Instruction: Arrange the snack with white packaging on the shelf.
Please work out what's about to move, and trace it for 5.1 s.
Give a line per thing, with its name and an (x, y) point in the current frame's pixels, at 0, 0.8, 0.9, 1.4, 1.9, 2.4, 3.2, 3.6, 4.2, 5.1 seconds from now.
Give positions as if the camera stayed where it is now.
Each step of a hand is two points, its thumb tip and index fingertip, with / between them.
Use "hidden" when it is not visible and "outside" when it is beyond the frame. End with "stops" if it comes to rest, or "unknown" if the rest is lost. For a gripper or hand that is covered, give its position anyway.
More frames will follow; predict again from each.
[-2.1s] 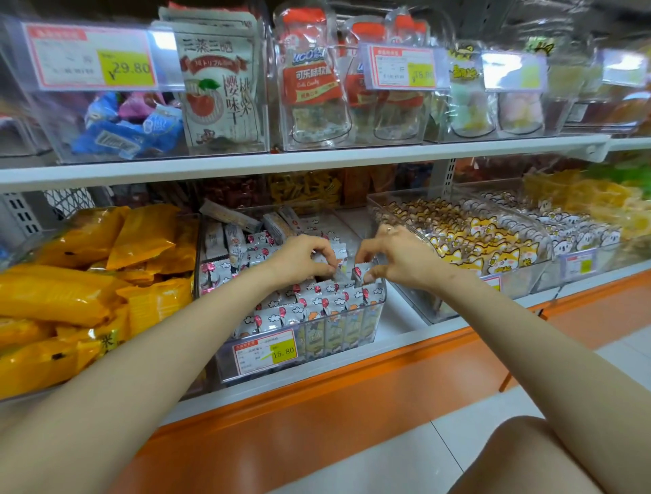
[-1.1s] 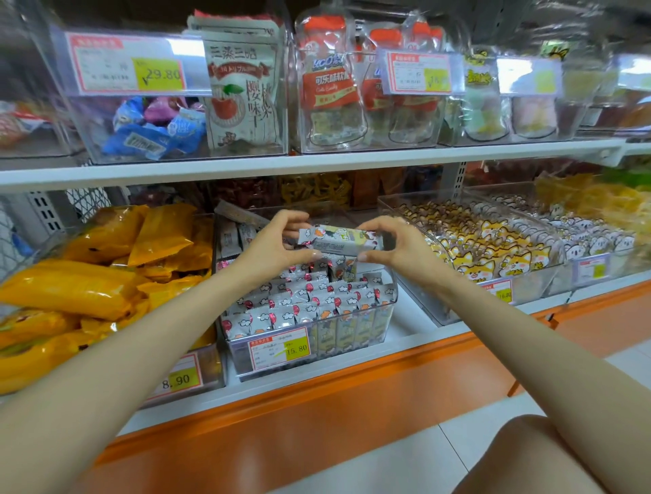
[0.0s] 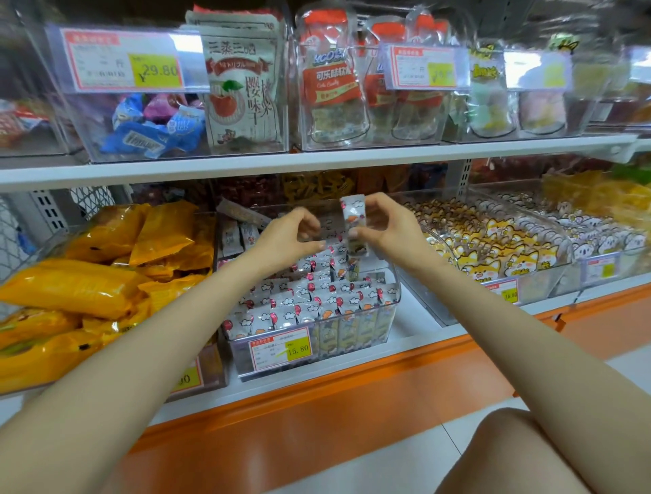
white snack packet: (354, 224) (355, 259) (354, 261) hidden hidden hidden hidden hidden hidden hidden
left hand: (328, 244)/(321, 227) (282, 240)/(284, 237) (276, 237)/(279, 235) (254, 248)/(256, 244) (264, 272)/(264, 259) (267, 266)/(256, 256) (277, 269)/(267, 267) (308, 263)/(307, 252) (300, 260)/(297, 258) (273, 239)/(275, 240)
right hand: (347, 234)/(353, 212) (354, 269)/(342, 242) (353, 269)/(344, 241) (341, 276)/(332, 250) (336, 273)/(326, 251) (329, 273)/(337, 258) (351, 275)/(345, 250) (347, 278)/(337, 252) (342, 275)/(333, 249) (287, 229)/(308, 215)

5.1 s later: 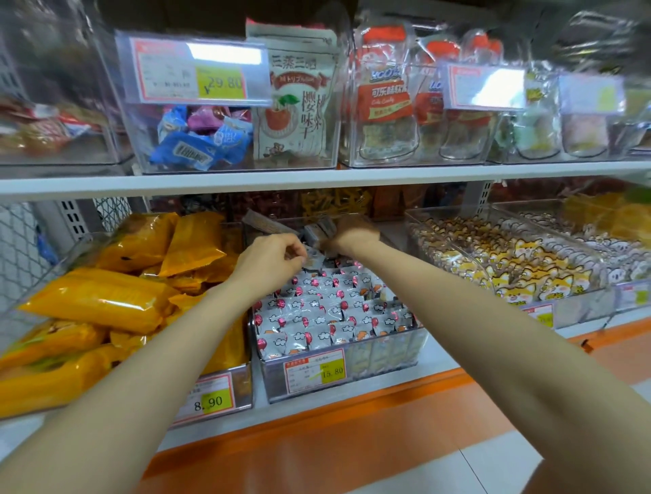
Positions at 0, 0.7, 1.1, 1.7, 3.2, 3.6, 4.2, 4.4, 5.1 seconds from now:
white snack packet: (318, 234) (335, 255) (363, 247) (368, 253) (388, 271) hidden hidden hidden hidden
white snack packet: (303, 249) (303, 249) (303, 249) (303, 249) (303, 249) (303, 249) (292, 253) (297, 238) (298, 273)
left hand: (305, 254)/(308, 256) (327, 267)/(325, 239) (359, 255)/(347, 234) (364, 249)/(357, 233) (379, 288)/(365, 266) (378, 285)/(365, 271) (273, 253)/(274, 247) (268, 242)/(261, 231) (284, 273)/(289, 248)
right hand: (314, 243)/(334, 229) (361, 268)/(364, 255) (368, 278)/(366, 254) (385, 267)/(380, 247) (387, 269)/(382, 241) (381, 289)/(374, 265) (292, 264)/(317, 265) (310, 256)/(317, 243) (364, 257)/(356, 245)

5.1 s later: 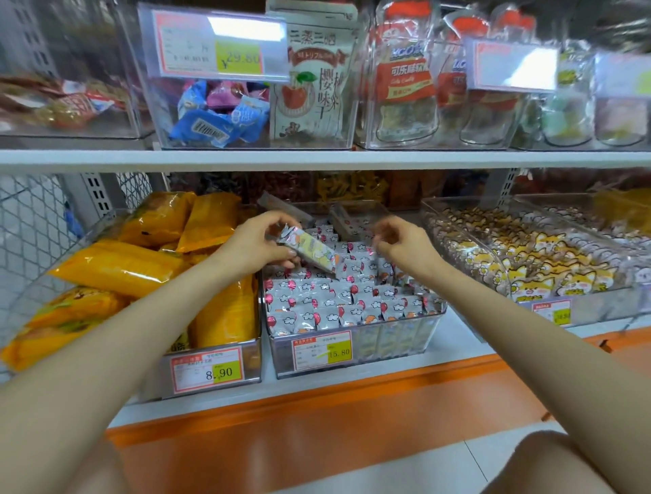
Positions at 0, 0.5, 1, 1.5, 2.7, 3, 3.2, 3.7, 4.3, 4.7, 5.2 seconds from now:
white snack packet: (308, 250) (297, 256) (330, 271) (370, 232) (381, 270) hidden hidden hidden hidden hidden hidden
white snack packet: (344, 222) (343, 215) (388, 244) (444, 241) (400, 269) hidden hidden hidden hidden hidden hidden
white snack packet: (273, 231) (273, 231) (273, 231) (273, 231) (273, 231) (273, 231) (273, 231) (273, 231) (284, 228) (365, 239) (407, 243)
white snack packet: (285, 210) (285, 210) (285, 210) (285, 210) (285, 210) (285, 210) (285, 210) (285, 210) (285, 210) (296, 217) (308, 211)
left hand: (296, 254)/(302, 229) (299, 248)/(286, 237) (337, 276)/(325, 248) (377, 226)/(371, 188) (377, 283)/(368, 266) (371, 277)/(368, 273) (363, 274)/(366, 269) (263, 226)/(263, 216) (251, 227)/(251, 218) (292, 218)/(296, 203) (299, 219)/(298, 198)
right hand: (376, 243)/(369, 231) (333, 220)/(356, 229) (410, 243)/(406, 233) (453, 238)/(454, 221) (391, 274)/(383, 250) (393, 274)/(390, 271) (389, 276)/(385, 270) (310, 241)/(312, 223) (282, 230)/(286, 220) (381, 254)/(370, 226) (419, 258)/(417, 235)

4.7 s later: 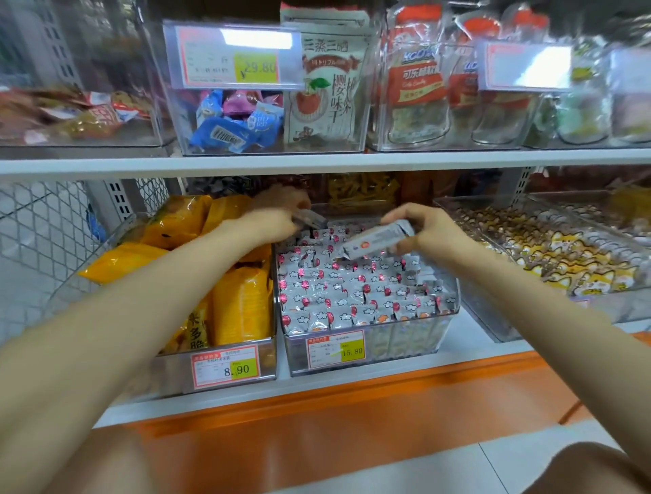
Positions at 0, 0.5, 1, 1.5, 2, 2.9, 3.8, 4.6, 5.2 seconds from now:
white snack packet: (376, 239) (419, 243) (439, 245) (438, 245) (436, 236) (439, 233) (425, 269) hidden hidden
white snack packet: (308, 218) (319, 213) (353, 261) (369, 234) (367, 245) hidden (357, 248) (348, 249) (381, 226)
left hand: (304, 219)/(308, 204) (311, 220)/(310, 199) (366, 265)/(355, 257) (378, 244)/(359, 227) (370, 253)/(359, 232) (405, 272)/(395, 268) (370, 229)/(368, 226) (292, 242)/(291, 233) (295, 243)/(296, 237)
right hand: (392, 254)/(382, 226) (431, 259)/(428, 235) (450, 239)/(449, 218) (437, 239)/(437, 220) (434, 228)/(435, 211) (424, 250)/(438, 187) (418, 256)/(416, 253) (373, 249)/(351, 221) (393, 231)/(396, 217)

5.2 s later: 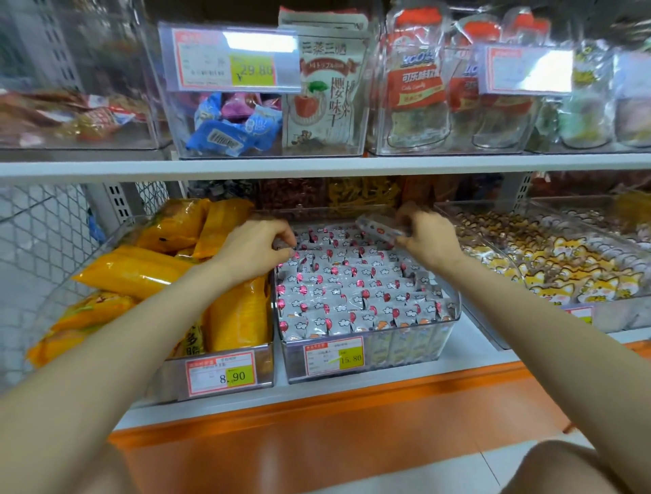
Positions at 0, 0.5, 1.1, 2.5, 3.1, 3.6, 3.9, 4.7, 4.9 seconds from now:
white snack packet: (381, 230) (368, 240) stops
white snack packet: hidden hidden hidden hidden hidden hidden (320, 263) (332, 255) (337, 252)
left hand: (294, 247)/(295, 242) (323, 255)/(322, 246) (342, 275)/(336, 272) (317, 271)/(313, 272) (304, 265)/(303, 266) (305, 256)/(306, 256) (303, 256)/(305, 247) (322, 263)/(321, 258) (327, 259)/(325, 252)
right hand: (393, 236)/(397, 221) (383, 243)/(374, 238) (393, 274)/(383, 259) (392, 255)/(383, 256) (414, 245)/(402, 245) (362, 248)/(356, 247) (319, 267)/(334, 266) (333, 243)/(338, 241) (333, 253)/(335, 241)

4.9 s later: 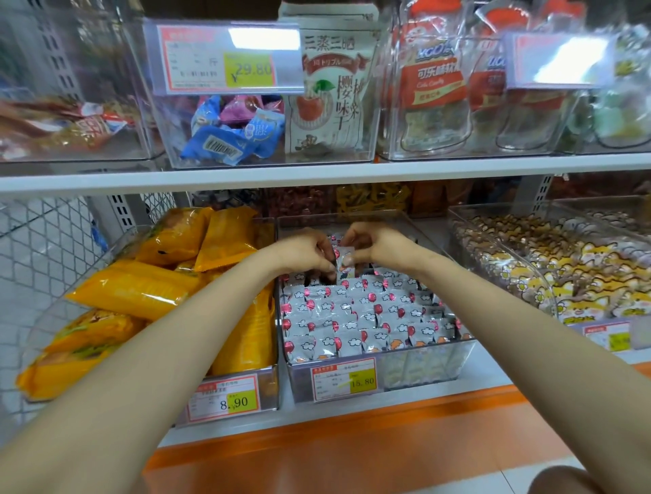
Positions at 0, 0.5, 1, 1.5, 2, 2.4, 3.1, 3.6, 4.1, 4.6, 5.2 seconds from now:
white snack packet: (380, 246) (380, 246) (380, 246) (382, 245) (383, 244) (384, 243) (384, 234) (380, 260) (384, 220) (340, 252) (330, 274)
white snack packet: (346, 262) (349, 279) hidden hidden hidden hidden hidden hidden hidden hidden hidden
white snack packet: hidden (313, 277) (317, 267) (326, 250) (329, 249) (331, 267) hidden hidden hidden hidden hidden
left hand: (336, 270)/(333, 262) (311, 267)/(321, 267) (316, 255)/(322, 256) (331, 219)/(331, 217) (335, 253)/(331, 221) (339, 277)/(333, 245) (318, 283)/(317, 274) (317, 270)/(317, 264) (310, 272)/(310, 267) stops
right hand: (342, 263)/(344, 250) (354, 270)/(346, 271) (386, 237)/(381, 230) (331, 257)/(337, 248) (339, 252)/(340, 240) (397, 252)/(394, 227) (404, 236)/(402, 231) (397, 262)/(399, 246) (379, 207)/(380, 201) (342, 250)/(347, 234) (328, 282)/(332, 273)

